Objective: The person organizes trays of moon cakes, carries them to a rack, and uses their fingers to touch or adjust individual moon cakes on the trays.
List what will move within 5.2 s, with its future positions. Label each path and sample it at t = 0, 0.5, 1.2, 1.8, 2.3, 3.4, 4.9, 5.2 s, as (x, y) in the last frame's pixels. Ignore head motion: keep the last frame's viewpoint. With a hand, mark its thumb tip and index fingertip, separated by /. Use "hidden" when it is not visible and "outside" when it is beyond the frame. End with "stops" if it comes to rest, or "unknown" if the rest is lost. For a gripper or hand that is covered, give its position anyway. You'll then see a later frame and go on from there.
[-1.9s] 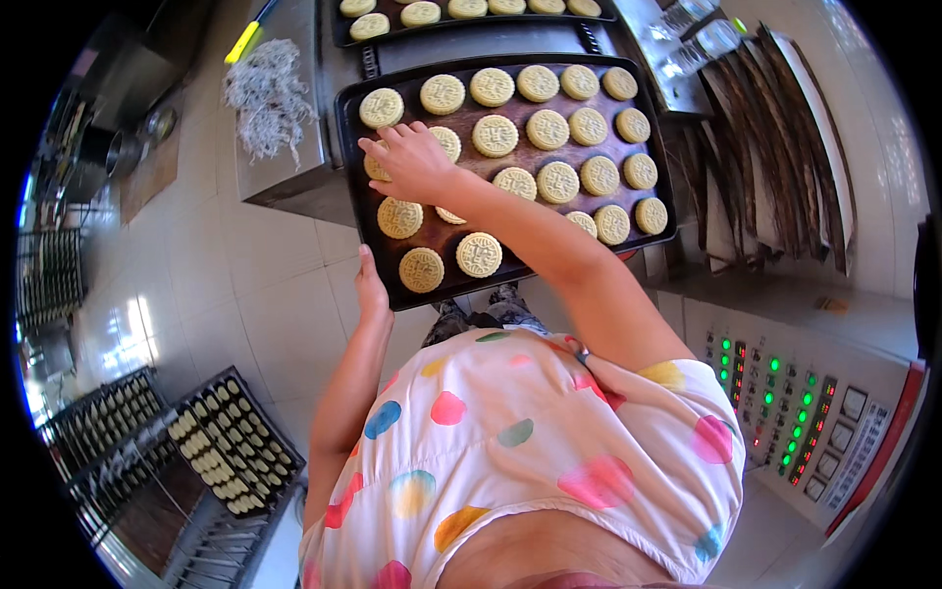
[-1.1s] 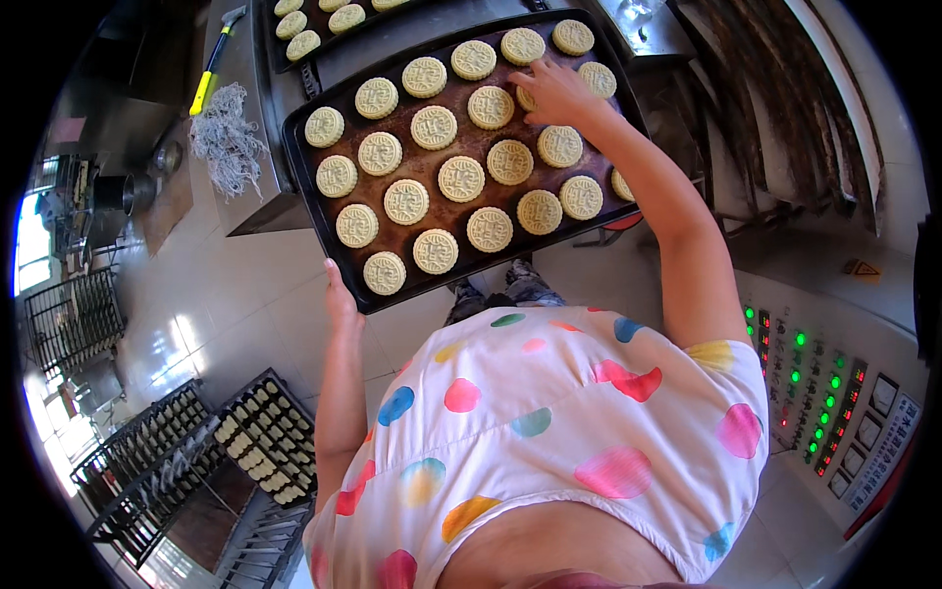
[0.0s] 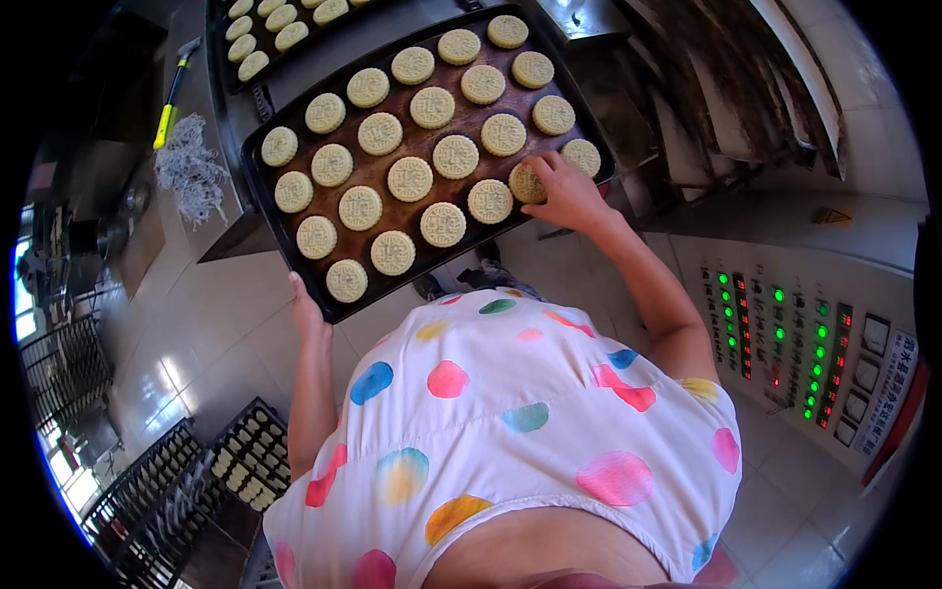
black baking tray of moon cakes: (430, 155) (428, 153) (426, 149) (417, 143) (420, 134) stops
left hand: (292, 274)/(312, 267) (295, 270)/(317, 267) (294, 270)/(316, 269) (294, 263)/(315, 263) (287, 249)/(305, 254) stops
right hand: (533, 205)/(530, 161) (527, 201)/(514, 167) (620, 140)/(627, 141) (601, 127)/(596, 137) stops

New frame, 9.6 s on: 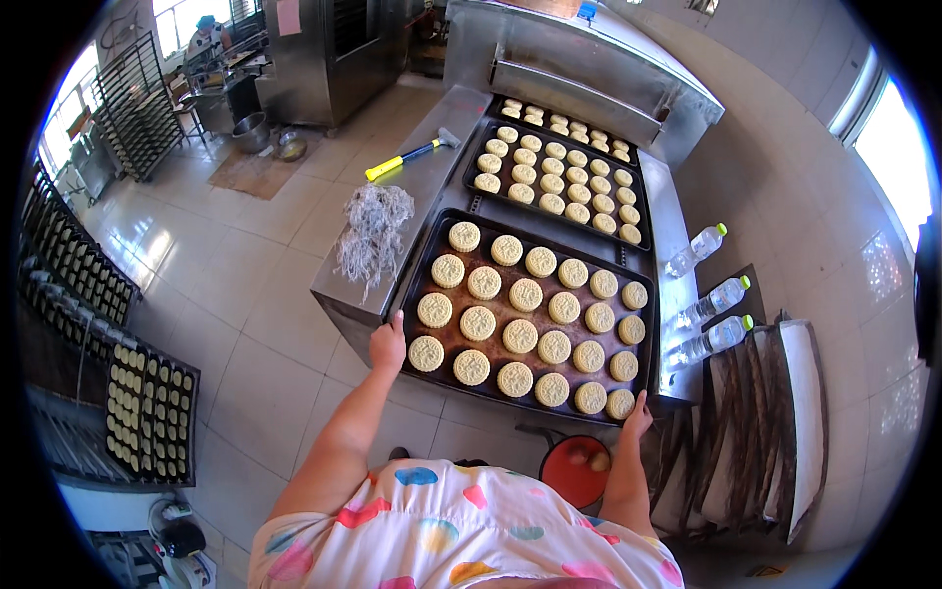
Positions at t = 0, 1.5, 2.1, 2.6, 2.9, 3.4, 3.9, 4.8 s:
black baking tray of moon cakes: (539, 318) (530, 317) (540, 308) (546, 281) (549, 274) (548, 272) (483, 229) (483, 229)
left hand: (400, 313)/(395, 338) (385, 308)/(380, 327) (413, 357)/(420, 347) (430, 321)/(438, 320) (431, 310)/(437, 312) (429, 308)/(426, 310) (466, 332)/(466, 336) (229, 495)/(237, 494)
right hand: (644, 389)/(632, 401) (642, 389)/(627, 399) (626, 411)/(626, 407) (629, 377)/(626, 377) (625, 367)/(624, 366) (626, 363)/(604, 370) (541, 378)/(525, 386) (232, 401)/(235, 409)

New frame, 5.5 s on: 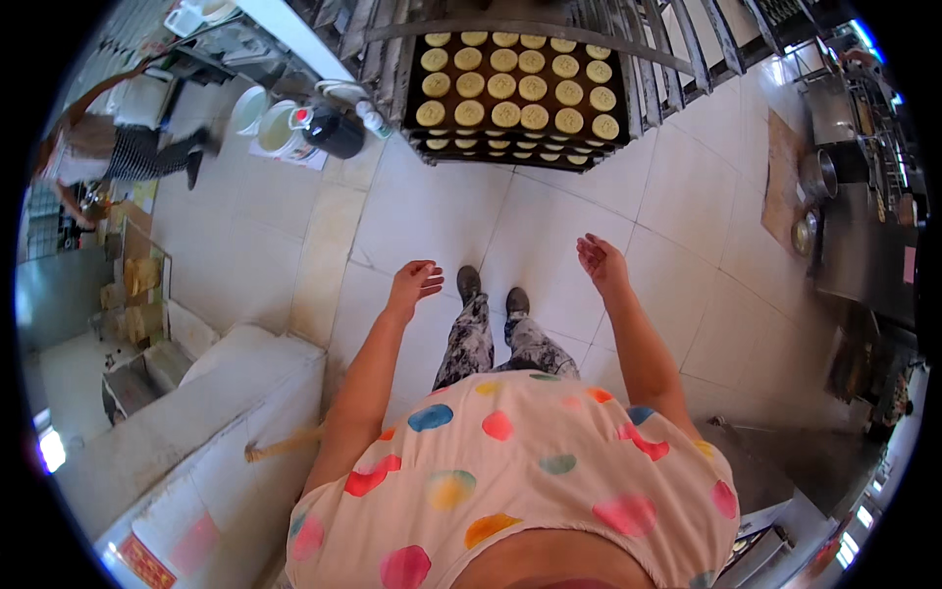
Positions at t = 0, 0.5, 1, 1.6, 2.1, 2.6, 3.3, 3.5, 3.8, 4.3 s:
black baking tray of moon cakes: (518, 78) (518, 78) (515, 104) (516, 149) (525, 254) (567, 300) (574, 370) stops
left hand: (429, 268)/(433, 267) (435, 157)/(433, 155) (446, 144)/(439, 140) (398, 159)/(401, 179) (393, 259)/(401, 274) (454, 256)/(463, 253) (566, 219)/(568, 222) (579, 223)/(580, 226) (578, 224)/(572, 227) (569, 224)/(562, 237)
right hand: (597, 239)/(587, 236) (596, 170)/(591, 168) (596, 166)/(597, 161) (635, 162)/(623, 174) (659, 293)/(643, 315) (614, 447)/(591, 437) (503, 507)/(497, 489) (497, 502)/(493, 486) (504, 501)/(497, 487) (509, 493)/(506, 494)

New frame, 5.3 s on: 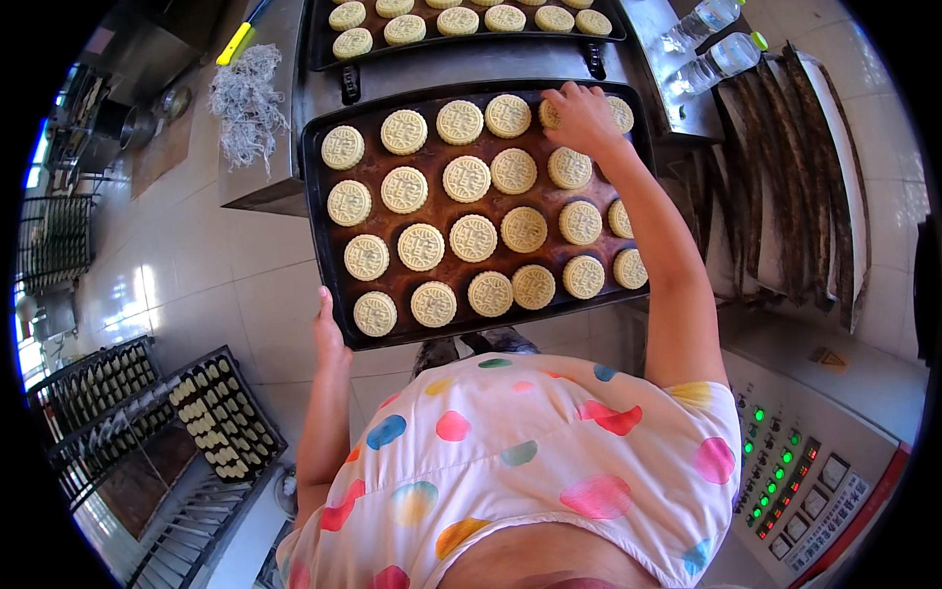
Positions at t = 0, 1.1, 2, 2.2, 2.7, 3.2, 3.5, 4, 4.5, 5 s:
right hand: (553, 129)/(551, 94) (504, 130)/(503, 96) (489, 107)/(492, 103) (487, 106)/(489, 101) (495, 94)/(500, 89) (619, 367)/(622, 368) (600, 358)/(601, 353) (511, 189)/(512, 150) (507, 188)/(497, 152) (530, 180)/(542, 156)

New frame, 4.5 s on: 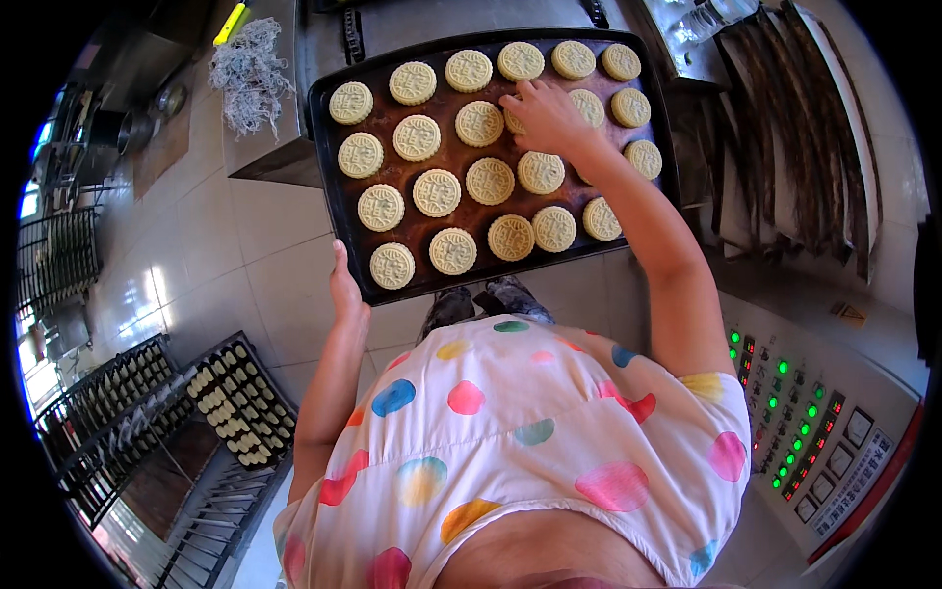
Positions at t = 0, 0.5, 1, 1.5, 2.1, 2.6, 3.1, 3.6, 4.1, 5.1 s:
right hand: (521, 134)/(507, 100) (545, 123)/(555, 98) (665, 176)/(675, 163) (573, 128)/(563, 88) (577, 119)/(582, 94) (508, 254)/(514, 220) (482, 264)/(485, 221) (499, 254)/(499, 216) (503, 256)/(501, 226) (484, 261)/(477, 226)

